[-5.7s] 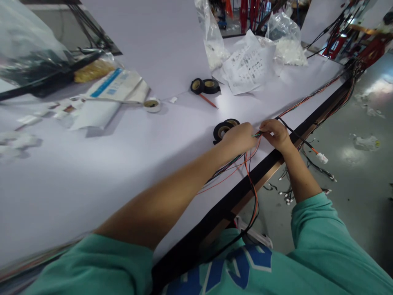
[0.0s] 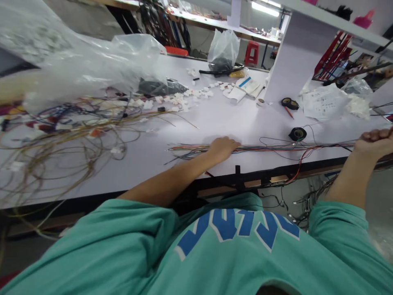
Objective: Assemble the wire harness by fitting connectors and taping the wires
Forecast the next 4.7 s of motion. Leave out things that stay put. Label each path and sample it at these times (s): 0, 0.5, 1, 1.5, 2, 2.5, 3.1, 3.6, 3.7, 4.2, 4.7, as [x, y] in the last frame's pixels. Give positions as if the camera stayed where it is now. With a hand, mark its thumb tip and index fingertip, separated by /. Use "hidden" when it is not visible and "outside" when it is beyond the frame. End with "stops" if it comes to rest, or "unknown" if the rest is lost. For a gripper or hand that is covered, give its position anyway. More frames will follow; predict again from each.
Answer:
multicolored wire harness: [304, 147] [303, 155] [301, 151] [283, 147] [263, 145] [264, 142] [259, 134] [268, 134] [271, 136] [276, 137] [275, 137]
small white connector: hidden hidden hidden hidden hidden hidden hidden hidden [181, 93] [206, 134] [206, 136]
left hand: [231, 148]/[239, 147] [269, 149]/[265, 145] [249, 152]/[244, 148] [191, 143]/[195, 138] [199, 139]/[200, 142] [206, 145]/[206, 142] [176, 98]/[180, 98] [179, 97]/[181, 94] [184, 100]/[187, 97] [205, 135]/[204, 132] [206, 136]/[205, 134]
right hand: [380, 125]/[375, 132] [317, 132]/[322, 136] [310, 102]/[311, 109] [195, 131]/[200, 138] [201, 141]/[207, 146] [207, 141]/[212, 143] [208, 129]/[214, 135] [210, 126]/[216, 130] [210, 126]/[215, 130] [214, 131]/[217, 134] [215, 135]/[217, 136]

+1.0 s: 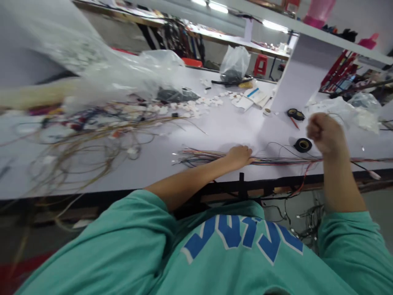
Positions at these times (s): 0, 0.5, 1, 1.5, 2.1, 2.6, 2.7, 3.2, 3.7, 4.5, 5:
multicolored wire harness: [304, 162] [286, 157] [267, 154] [268, 151] [263, 143] [272, 144] [275, 145] [280, 147] stops
small white connector: hidden hidden hidden hidden hidden hidden [193, 100] [213, 140] stops
left hand: [252, 160]/[248, 155] [198, 147]/[202, 143] [206, 144]/[207, 147] [212, 150]/[212, 147] [188, 105]/[192, 104] [191, 104]/[193, 101] [195, 107]/[198, 105] [211, 141]/[211, 138] stops
right hand: [314, 115]/[316, 122] [203, 137]/[207, 143] [208, 146]/[213, 152] [214, 146]/[217, 149] [215, 136]/[221, 141] [217, 132]/[222, 136] [217, 133]/[222, 136] [221, 138]/[223, 140] [221, 141]/[223, 142] [218, 142]/[220, 145] [217, 135]/[213, 139]

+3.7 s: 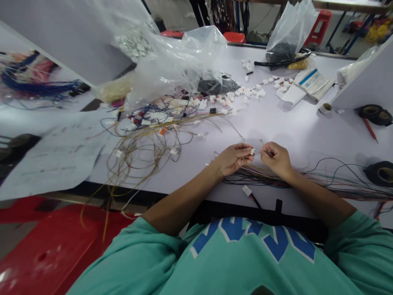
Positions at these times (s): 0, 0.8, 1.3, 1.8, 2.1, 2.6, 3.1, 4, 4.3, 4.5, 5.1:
multicolored wire harness: [359, 192] [360, 192] [361, 193] [358, 190] [359, 190] [361, 191] [368, 195] outside outside outside outside
small white connector: [252, 152] [254, 152] [252, 151] [251, 150] [251, 150] [254, 153] [254, 151] [315, 172] [385, 188] [380, 186] [358, 176]
left hand: [252, 151]/[252, 150] [253, 152]/[253, 151] [251, 150]/[250, 148] [249, 150]/[250, 148] [249, 150]/[250, 148] [254, 152]/[252, 151] [256, 147]/[250, 146] [321, 158]/[330, 166] [350, 196]/[355, 207] [349, 191]/[348, 196] [350, 188]/[342, 188]
right hand: [262, 154]/[264, 156] [258, 153]/[260, 157] [259, 147]/[254, 149] [260, 153]/[260, 159] [260, 152]/[260, 158] [258, 157]/[258, 163] [258, 153]/[256, 146] [313, 183]/[309, 185] [375, 193]/[362, 180] [371, 186]/[359, 176] [387, 186]/[367, 165]

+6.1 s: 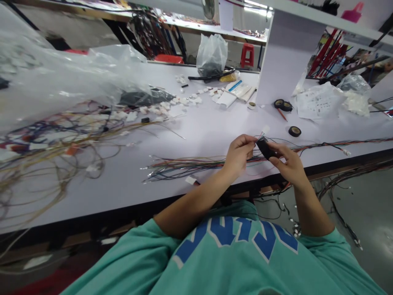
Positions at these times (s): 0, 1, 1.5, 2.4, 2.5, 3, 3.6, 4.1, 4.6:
large black tape roll: [266, 148] [256, 135] [262, 154] [249, 143] [247, 142] [257, 148] [249, 140] [257, 140] [252, 140]
small white connector: [265, 130] [270, 148] [275, 148] [268, 158] [268, 159] [275, 152] [277, 158] [290, 149] [285, 159]
left hand: [255, 144]/[256, 142] [267, 155]/[256, 148] [260, 159]/[260, 153] unknown
right hand: [268, 157]/[263, 145] [260, 150]/[254, 145] [262, 149]/[260, 147] [259, 154]/[259, 155] [257, 154]/[258, 157] [262, 151]/[266, 156] [261, 150]/[263, 156] [269, 146]/[271, 154] [259, 154]/[264, 159]

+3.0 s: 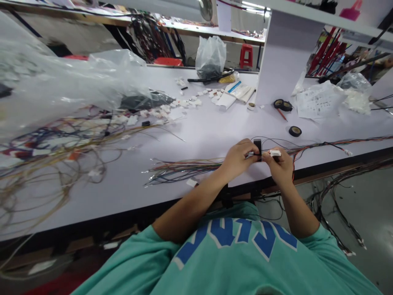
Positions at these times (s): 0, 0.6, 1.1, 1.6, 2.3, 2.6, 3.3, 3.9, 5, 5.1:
large black tape roll: [257, 149] [249, 141] [257, 141] [252, 141] [259, 145] [258, 142] [257, 184] [264, 145] [272, 160] [276, 175]
small white connector: [275, 153] [278, 159] [291, 150] [286, 160] [296, 139] [297, 140] [303, 138] [309, 135] [330, 149] [342, 151]
left hand: [259, 157]/[258, 156] [264, 145]/[259, 151] [259, 151]/[262, 152] [264, 144]/[261, 150] [261, 152]/[263, 154] [260, 152]/[262, 158] [266, 171]/[265, 149] [264, 152]/[266, 157] [279, 177]/[278, 149] [284, 167]/[281, 152]
right hand: [262, 152]/[266, 157] [261, 151]/[264, 157] [269, 146]/[272, 154] [259, 155]/[265, 160] [270, 147]/[274, 150] [263, 148]/[269, 147] [272, 145]/[279, 152] [271, 146]/[280, 143] [291, 146]/[296, 155] [290, 150]/[297, 158]

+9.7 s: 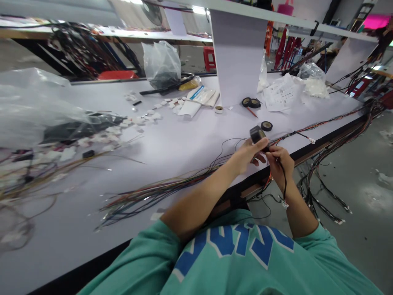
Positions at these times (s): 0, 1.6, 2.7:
large black tape roll: hidden [264, 171] [245, 143]
small white connector: [285, 205] [316, 171] [200, 163]
right hand: [267, 153]/[269, 157] [272, 145]/[275, 151] [240, 147]/[236, 142]

